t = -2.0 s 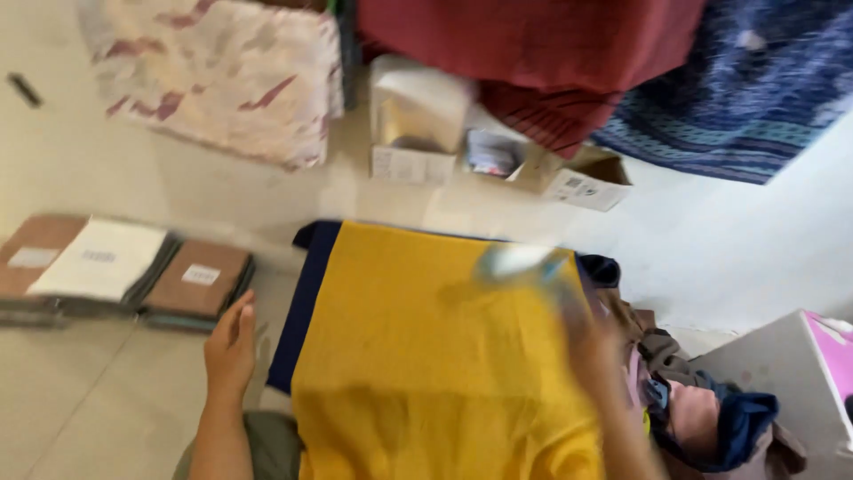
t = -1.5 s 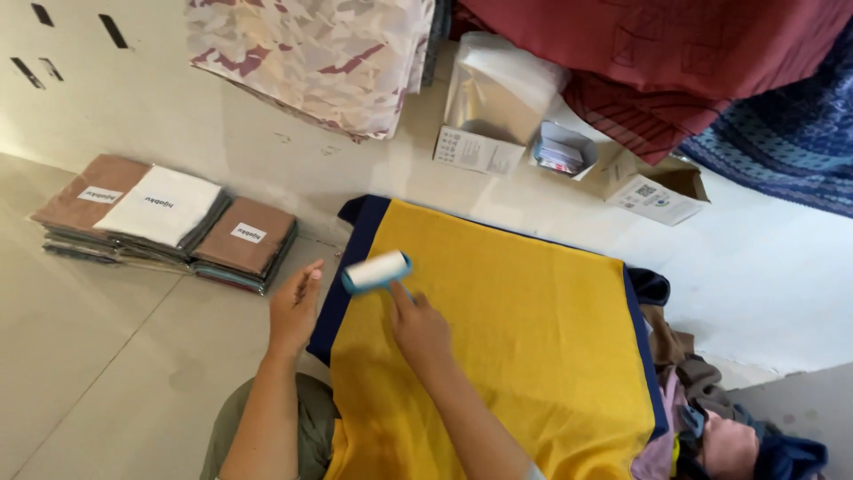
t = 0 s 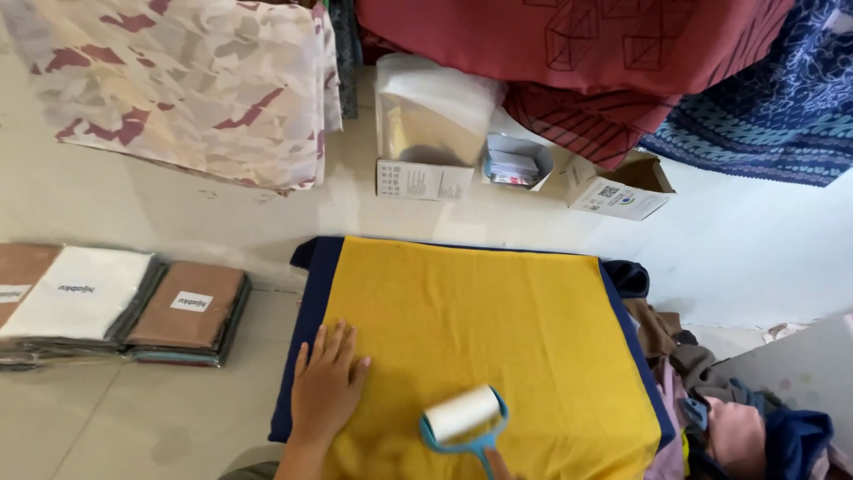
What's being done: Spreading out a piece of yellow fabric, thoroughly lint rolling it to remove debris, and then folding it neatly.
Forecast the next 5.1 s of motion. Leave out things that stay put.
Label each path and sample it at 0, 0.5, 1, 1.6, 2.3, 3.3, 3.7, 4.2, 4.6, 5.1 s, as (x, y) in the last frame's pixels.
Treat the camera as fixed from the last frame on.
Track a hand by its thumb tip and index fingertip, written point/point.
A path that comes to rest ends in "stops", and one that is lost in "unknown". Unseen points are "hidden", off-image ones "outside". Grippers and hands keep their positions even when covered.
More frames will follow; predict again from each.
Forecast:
teal lint roller with white roll: hidden (430, 263) (482, 434) (477, 262) (555, 388) (607, 406) (556, 273) (641, 463) (614, 303) (656, 369)
left hand: (366, 361)/(349, 329) (365, 364)/(349, 330) (367, 368)/(351, 333) (363, 371)/(346, 336) (364, 375)/(347, 340) (363, 380)/(345, 346) stops

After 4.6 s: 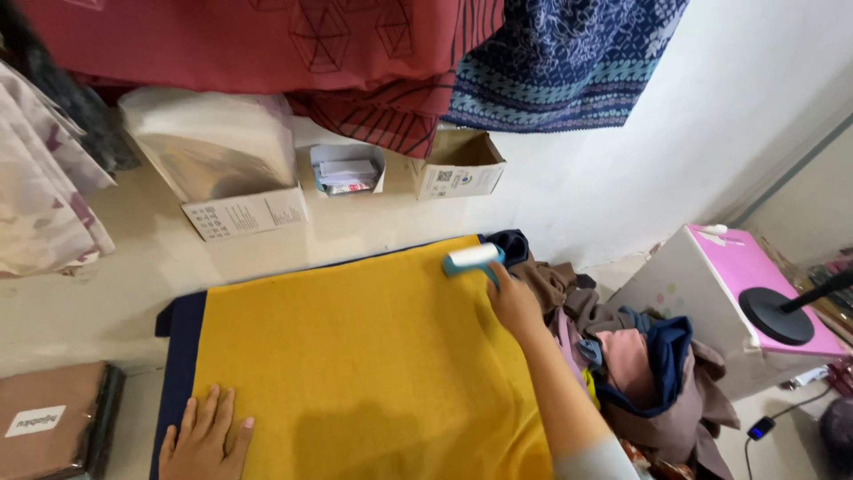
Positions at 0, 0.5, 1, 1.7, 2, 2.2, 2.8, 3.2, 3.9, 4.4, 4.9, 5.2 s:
teal lint roller with white roll: (476, 263) (517, 311) (458, 375) (457, 369) (560, 359) (539, 332) (461, 163) stops
yellow fabric: (363, 376) (363, 376) (363, 376) (363, 376) (363, 376) (363, 376) (363, 376) (363, 376) (373, 422) (374, 429) (371, 398) (362, 351)
left hand: (251, 423)/(226, 397) (253, 423)/(227, 394) (230, 430)/(218, 400) (230, 445)/(223, 412) (231, 443)/(223, 412) (228, 445)/(210, 414) (210, 442)/(195, 413) outside outside outside (121, 301)/(120, 306) (175, 266)/(174, 273)
right hand: (491, 286)/(493, 266) (540, 347)/(539, 319) (503, 414)/(486, 385) (495, 375)/(468, 361) (599, 361)/(570, 350) (588, 338)/(564, 316) (494, 192)/(496, 167) (565, 353)/(556, 349) (528, 395)/(523, 396) (554, 377)/(549, 382) (527, 229)/(530, 235) (484, 213)/(489, 226)

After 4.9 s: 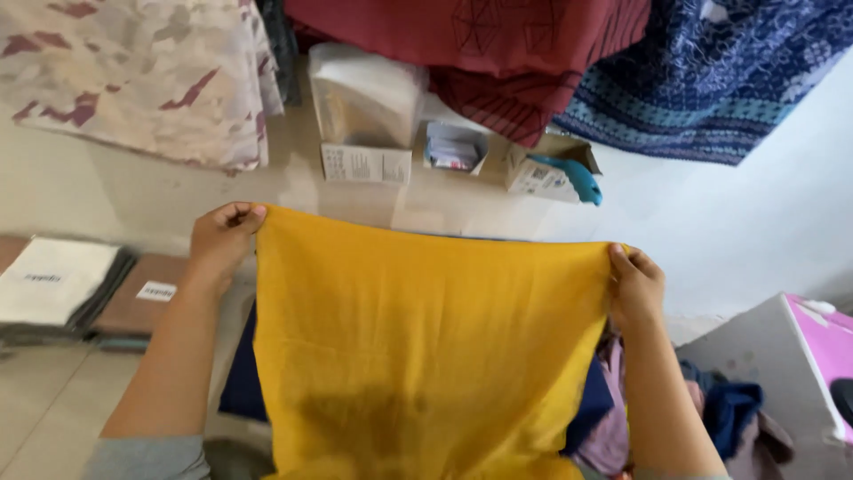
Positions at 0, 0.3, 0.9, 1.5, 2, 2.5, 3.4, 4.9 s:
teal lint roller with white roll: (570, 171) (570, 171) (570, 171) (570, 171) (570, 171) (570, 171) (570, 171) (590, 140)
yellow fabric: (426, 357) (425, 311) (413, 312) (415, 355) (419, 392) (418, 393) (429, 337) (429, 337)
left hand: (265, 210)/(263, 215) (300, 200)/(296, 205) (309, 221)/(298, 222) (222, 368)/(215, 396) (273, 397)/(248, 424) (249, 400)/(245, 418) (352, 338)/(343, 304) (274, 285)/(268, 264)
right hand: (618, 247)/(619, 254) (574, 227)/(575, 241) (545, 242)/(555, 247) (602, 402)/(602, 409) (580, 411)/(592, 411) (605, 411)/(613, 406) (502, 363)/(511, 332) (589, 191)/(606, 161)

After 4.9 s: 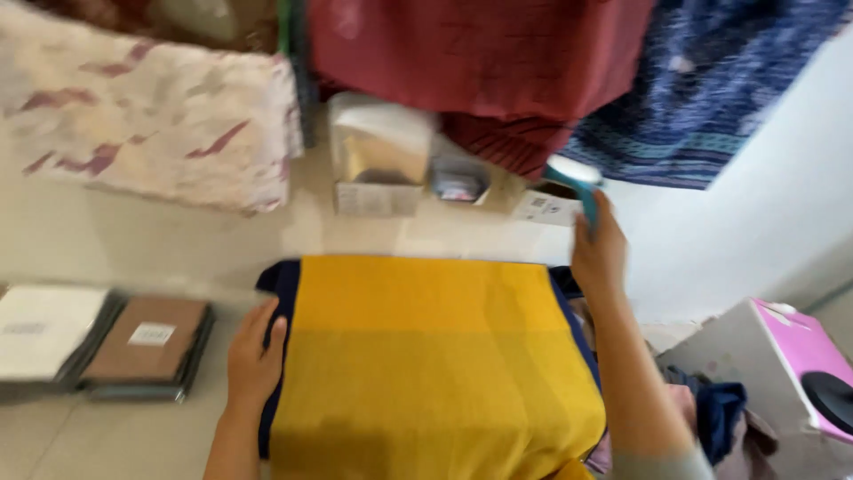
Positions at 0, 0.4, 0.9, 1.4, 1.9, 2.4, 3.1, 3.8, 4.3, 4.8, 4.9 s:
teal lint roller with white roll: (576, 180) (378, 376) (313, 269) (402, 392) (371, 264) (443, 400) (433, 341) (451, 273) (513, 431) (487, 277) (488, 274)
left hand: (283, 323)/(276, 302) (266, 319)/(265, 305) (268, 310)/(274, 295) (318, 341)/(309, 315) (314, 337)/(306, 311) (320, 342)/(312, 315) (319, 343)/(310, 317) (315, 349)/(306, 324) (317, 351)/(308, 326) (311, 351)/(302, 326) (310, 349)/(300, 323)
right hand: (578, 225)/(590, 199) (404, 418)/(395, 382) (324, 295)/(323, 272) (417, 442)/(420, 408) (368, 295)/(378, 268) (457, 453)/(460, 416) (439, 391)/(448, 352) (457, 295)/(467, 274) outside/(541, 450) (499, 300)/(507, 278) (500, 301)/(508, 278)

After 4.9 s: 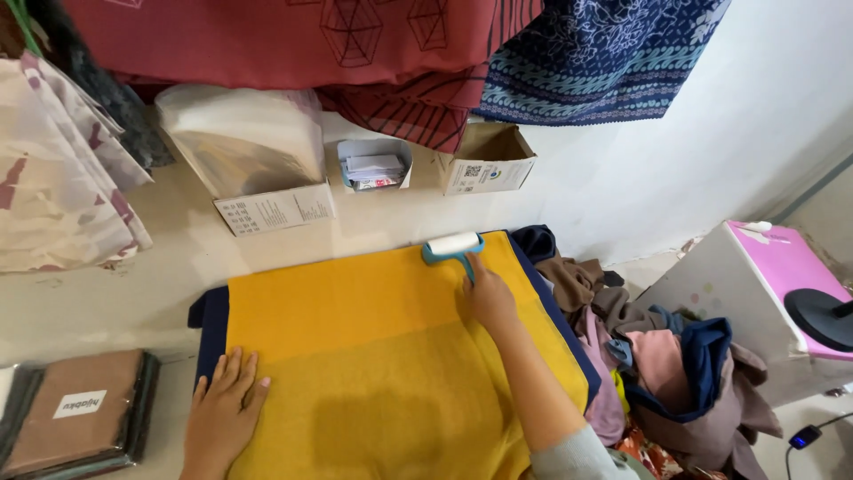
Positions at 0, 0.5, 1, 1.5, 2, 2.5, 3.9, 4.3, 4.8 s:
teal lint roller with white roll: (454, 249) (554, 388) (487, 244) (589, 391) (559, 154) (515, 160) stops
yellow fabric: (396, 369) (396, 369) (396, 369) (396, 369) (396, 369) (396, 369) (414, 425) (426, 403) (393, 333)
left hand: (267, 383)/(253, 356) (276, 387)/(261, 360) (267, 387)/(252, 363) (271, 390)/(257, 362) (242, 396)/(230, 374) (222, 430)/(215, 410) outside (171, 359)/(177, 359) (232, 262)/(230, 258)
right hand: (467, 282)/(472, 255) (580, 455)/(583, 412) (505, 273)/(505, 246) (621, 457)/(622, 413) (603, 223)/(603, 184) (591, 305)/(579, 285) (591, 396)/(592, 401) (625, 275)/(626, 280) (532, 229)/(533, 224)

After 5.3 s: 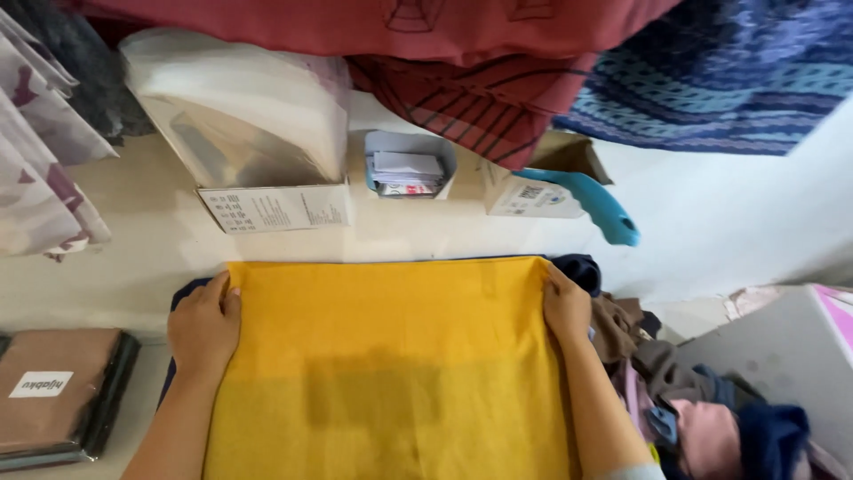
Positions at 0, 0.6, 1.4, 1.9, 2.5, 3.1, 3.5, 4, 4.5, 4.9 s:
yellow fabric: (389, 373) (388, 418) (388, 384) (399, 411) (394, 419) (393, 438) (407, 409) (399, 444) (401, 418) (401, 418)
left hand: (233, 290)/(224, 276) outside/(134, 478) (308, 331)/(308, 295) (238, 350)/(234, 330) outside outside (55, 468)/(86, 461) outside outside/(249, 459) (299, 470)/(284, 419)
right hand: (550, 285)/(548, 268) (622, 426)/(639, 412) (447, 353)/(438, 321) (630, 405)/(632, 390) outside (637, 467)/(633, 445) (718, 415)/(702, 389) outside outside/(416, 455) (539, 423)/(546, 380)

